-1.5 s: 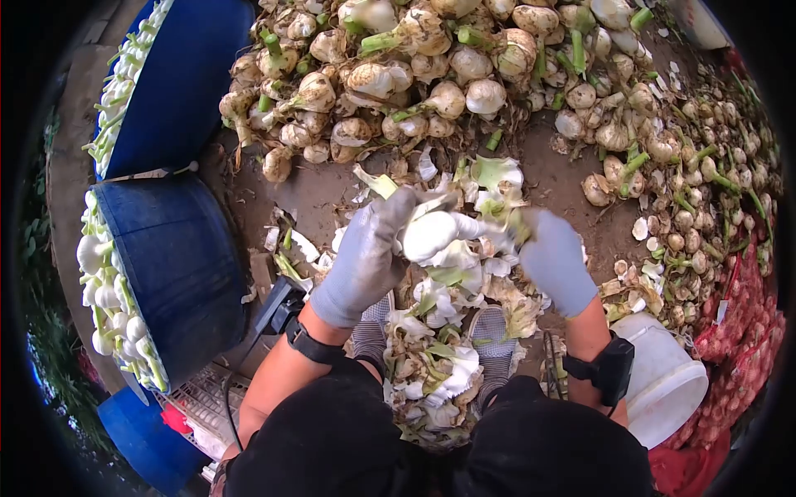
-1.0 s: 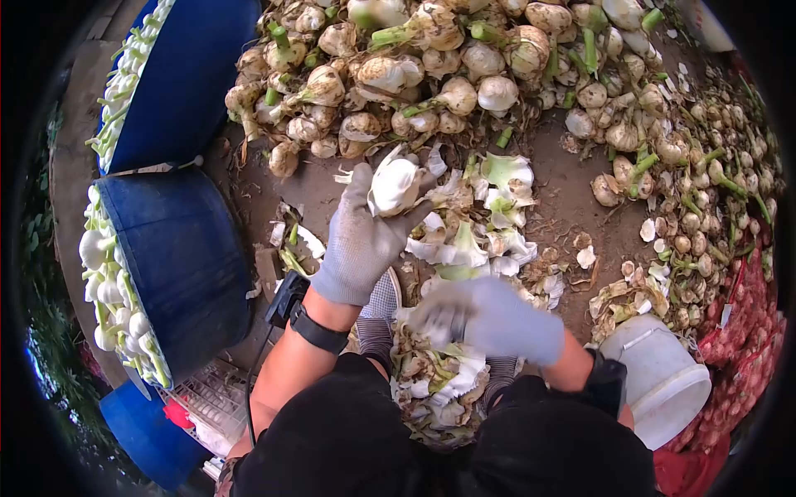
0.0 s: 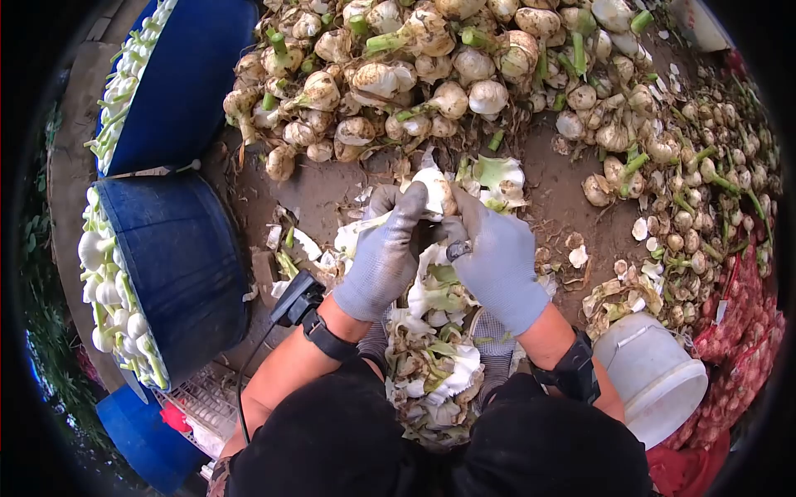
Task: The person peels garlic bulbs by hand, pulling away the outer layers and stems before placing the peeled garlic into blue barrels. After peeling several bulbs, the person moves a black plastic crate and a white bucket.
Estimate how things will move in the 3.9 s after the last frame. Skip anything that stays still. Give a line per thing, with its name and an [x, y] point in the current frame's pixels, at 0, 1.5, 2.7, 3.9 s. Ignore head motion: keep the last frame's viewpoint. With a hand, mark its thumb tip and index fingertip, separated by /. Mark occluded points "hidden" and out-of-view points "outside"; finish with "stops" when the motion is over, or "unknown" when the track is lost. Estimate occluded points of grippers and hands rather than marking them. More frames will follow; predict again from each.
small knife: [460, 230] [499, 246] hidden hidden
garlic bulb: hidden [447, 234] [396, 215] hidden
left hand: [406, 188]/[430, 186] [461, 258]/[451, 208] [363, 184]/[405, 180] [480, 277]/[476, 200]
right hand: [447, 226]/[456, 195] [476, 225]/[471, 248] [473, 295]/[474, 289] [488, 220]/[478, 220]

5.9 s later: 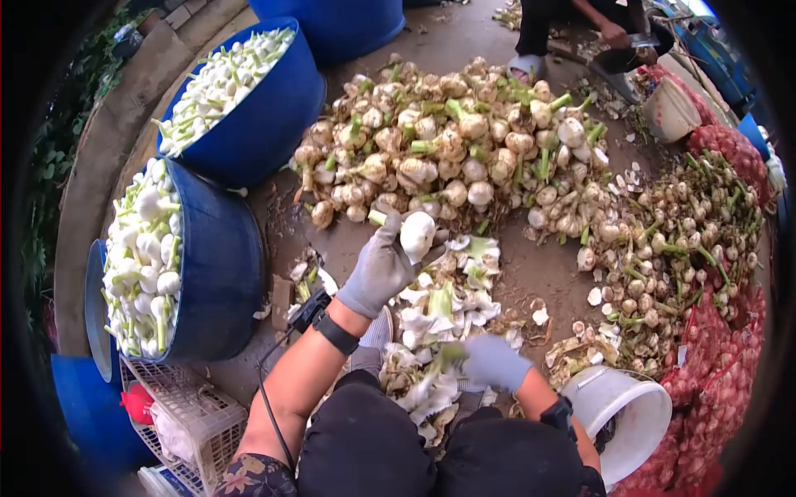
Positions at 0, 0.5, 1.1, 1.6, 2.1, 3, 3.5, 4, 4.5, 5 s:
small knife: hidden hidden hidden [501, 297] hidden hidden hidden [483, 274] hidden hidden
garlic bulb: hidden hidden [534, 277] [471, 287] [464, 281] [471, 279] [453, 273] [434, 266] [432, 268] [182, 60]
garlic bulb: hidden hidden hidden hidden hidden hidden hidden [532, 301] [532, 301] [506, 298]
left hand: [393, 211]/[428, 216] [352, 139]/[356, 132] [469, 280]/[467, 269] [476, 311]/[478, 270] [460, 263]/[477, 262] [468, 289]/[463, 261] [460, 289]/[467, 270] [422, 243]/[439, 251] [420, 248]/[437, 254] [395, 178]/[410, 183]
right hand: [465, 359]/[459, 353] [517, 290]/[519, 278] [542, 276]/[538, 271] [498, 277]/[483, 286] [490, 283]/[488, 284] [484, 296]/[479, 289] [486, 307]/[490, 300] [466, 302]/[474, 274] [455, 318]/[451, 309] [531, 323]/[529, 304]

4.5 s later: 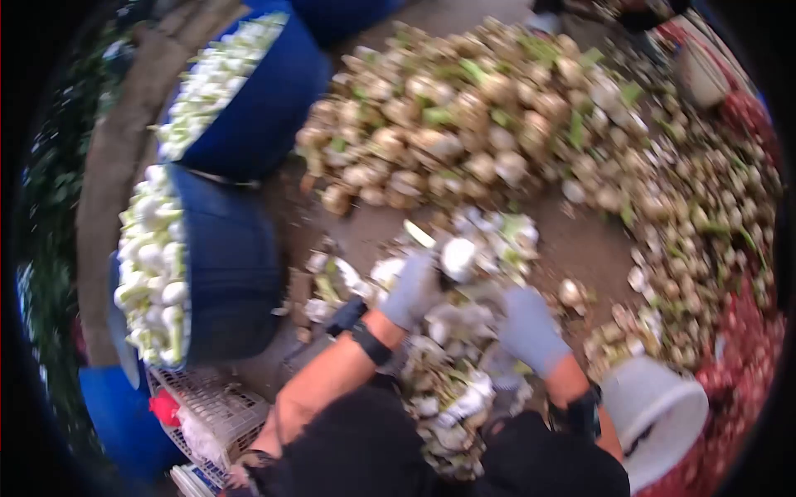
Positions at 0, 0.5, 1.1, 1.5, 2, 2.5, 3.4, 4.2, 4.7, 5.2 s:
small knife: hidden hidden [534, 296] [527, 302] hidden hidden [553, 247] [513, 253] [499, 265] hidden
garlic bulb: [458, 257] [142, 67] hidden hidden hidden hidden hidden hidden hidden hidden
garlic bulb: [571, 293] [543, 292] [505, 289] [497, 283] [489, 263] [503, 284] hidden hidden hidden hidden
garlic bulb: hidden hidden hidden hidden hidden hidden [504, 260] [470, 255] [455, 251] [468, 257]
left hand: [443, 234]/[463, 240] [402, 156]/[422, 160] [506, 310]/[518, 266] [498, 289]/[504, 259] [493, 274]/[491, 249] [499, 284]/[507, 258] [515, 264]/[519, 216] [456, 200]/[498, 221] [459, 210]/[452, 196] [486, 252]/[480, 214]
right hand: [486, 315]/[482, 303] [569, 310]/[567, 289] [521, 287]/[507, 281] [517, 285]/[508, 292] [510, 287]/[505, 275] [541, 280]/[539, 270] [545, 231]/[539, 227] [506, 236]/[511, 234] [483, 245]/[475, 241] [506, 230]/[496, 218]

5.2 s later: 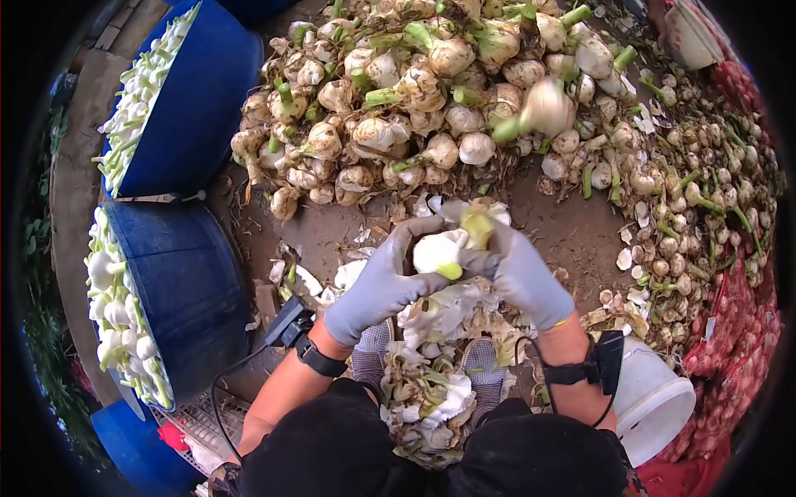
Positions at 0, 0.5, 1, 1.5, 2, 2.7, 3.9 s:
small knife: hidden hidden hidden [478, 274] [472, 277] [456, 295] [507, 257]
garlic bulb: [435, 253] [239, 135] [159, 186] [259, 242] stops
garlic bulb: hidden [464, 229] [460, 226] [426, 266] [423, 270] [416, 272] [239, 240]
left hand: [450, 280]/[441, 225] [211, 152]/[247, 115] [422, 246]/[411, 207] [440, 294]/[434, 241] [434, 288]/[429, 240] [403, 247]/[402, 231] [251, 239]/[242, 234]
right hand: [474, 243]/[461, 229] [468, 336]/[448, 327] [480, 224]/[463, 213] [462, 266]/[447, 265] [452, 260]/[443, 267] [436, 285]/[426, 274] [503, 278]/[501, 253]

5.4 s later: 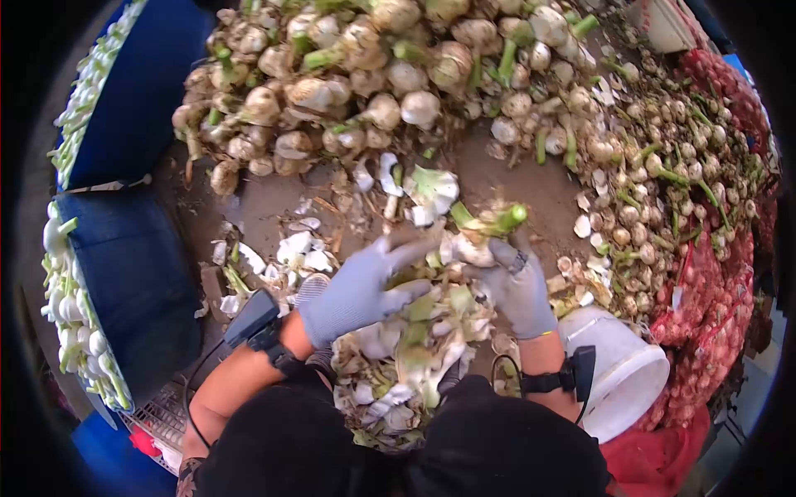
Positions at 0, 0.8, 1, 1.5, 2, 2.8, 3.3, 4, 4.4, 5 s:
garlic bulb: [470, 246] [384, 242] [387, 254] [373, 223] [370, 229] [345, 244] [191, 222] hidden hidden hidden
garlic bulb: hidden hidden hidden hidden hidden hidden hidden [386, 202] [375, 231] [286, 296]
left hand: [425, 305]/[437, 259] [396, 278]/[386, 216] [396, 285]/[390, 223] [345, 239]/[382, 201] [383, 242]/[374, 206] [362, 245]/[368, 223] [158, 221]/[177, 199] [393, 235]/[367, 142] [383, 281]/[376, 198] [280, 347]/[260, 265]
right hand: [495, 246]/[486, 222] [410, 230]/[408, 248] [406, 241]/[408, 256] [409, 228]/[404, 222] [387, 251]/[379, 224] [394, 255]/[375, 226] [409, 276]/[407, 255] [412, 151]/[406, 132] [416, 199]/[413, 222] [328, 269]/[330, 271]

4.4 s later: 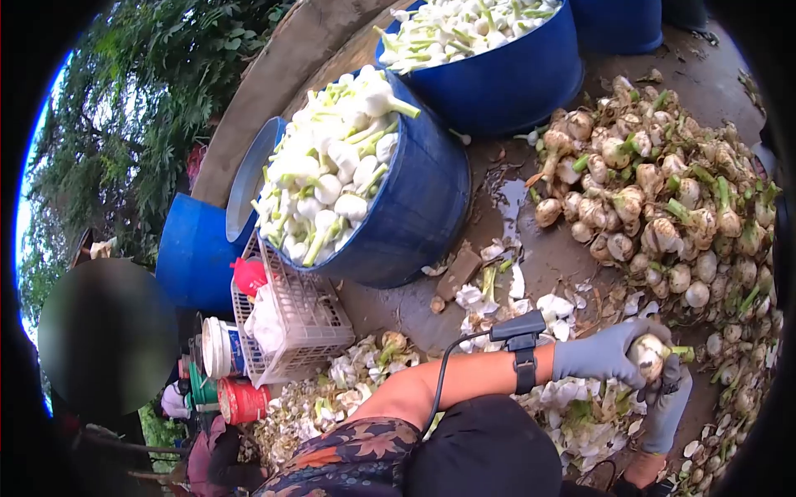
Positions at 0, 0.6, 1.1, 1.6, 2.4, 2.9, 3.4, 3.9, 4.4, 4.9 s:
small knife: hidden hidden hidden hidden [605, 374] [597, 407] [659, 358] [704, 308] hidden hidden
garlic bulb: [647, 357] [587, 351] [562, 371] [578, 373] [573, 380] [559, 341] hidden hidden hidden hidden
garlic bulb: hidden hidden hidden hidden hidden hidden hidden hidden [631, 377] [633, 418]
left hand: [638, 389]/[666, 341] [572, 380]/[601, 323] [538, 415]/[564, 334] [562, 397]/[575, 357] [577, 341]/[600, 362] [553, 327]/[564, 324] [419, 232]/[470, 225] [619, 354]/[619, 346] [632, 388]/[639, 363] [646, 413]/[657, 397]
right hand: [676, 357]/[657, 366] [621, 359]/[613, 358] [587, 389]/[590, 370] [574, 401]/[569, 380] [591, 403]/[617, 370] [589, 423]/[591, 402] [569, 405]/[575, 410] [694, 328]/[702, 314] [642, 403]/[644, 383] [637, 427]/[630, 423]

